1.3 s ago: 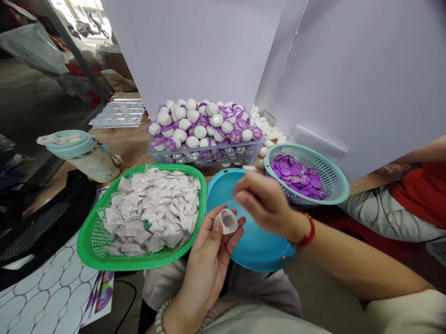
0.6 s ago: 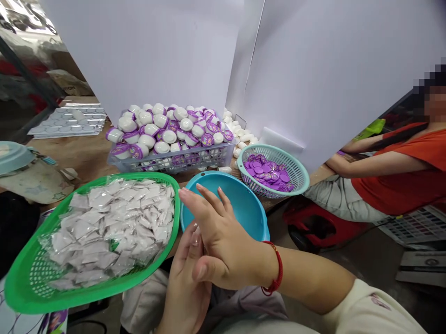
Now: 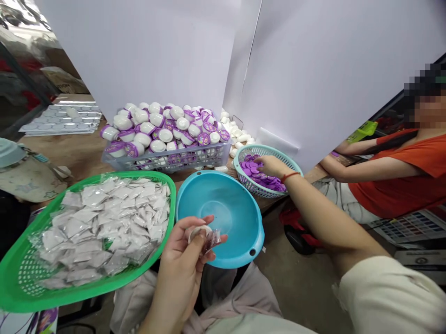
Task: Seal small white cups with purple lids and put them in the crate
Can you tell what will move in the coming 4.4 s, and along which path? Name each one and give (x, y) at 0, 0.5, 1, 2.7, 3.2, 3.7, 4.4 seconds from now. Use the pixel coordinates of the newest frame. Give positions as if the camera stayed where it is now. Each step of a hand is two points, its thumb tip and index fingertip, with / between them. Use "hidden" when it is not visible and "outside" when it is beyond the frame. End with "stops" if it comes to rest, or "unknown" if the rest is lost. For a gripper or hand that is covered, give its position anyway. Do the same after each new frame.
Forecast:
small white cup with sachet: (201, 237) (195, 215) (217, 211) (260, 287) (286, 311) (269, 289) (282, 299)
purple round lid: hidden (255, 159) (223, 213) (273, 256) (287, 280) (268, 273) (279, 279)
left hand: (211, 224)/(200, 225) (202, 201)/(202, 199) (225, 198)/(223, 191) (270, 289)/(267, 284) (303, 326)/(274, 294) (279, 293)/(248, 255) (295, 323)/(256, 274)
right hand: (255, 168)/(251, 164) (257, 158)/(250, 157) (229, 203)/(225, 204) (279, 268)/(254, 242) outside/(267, 275) (261, 295)/(261, 274) (286, 333)/(264, 271)

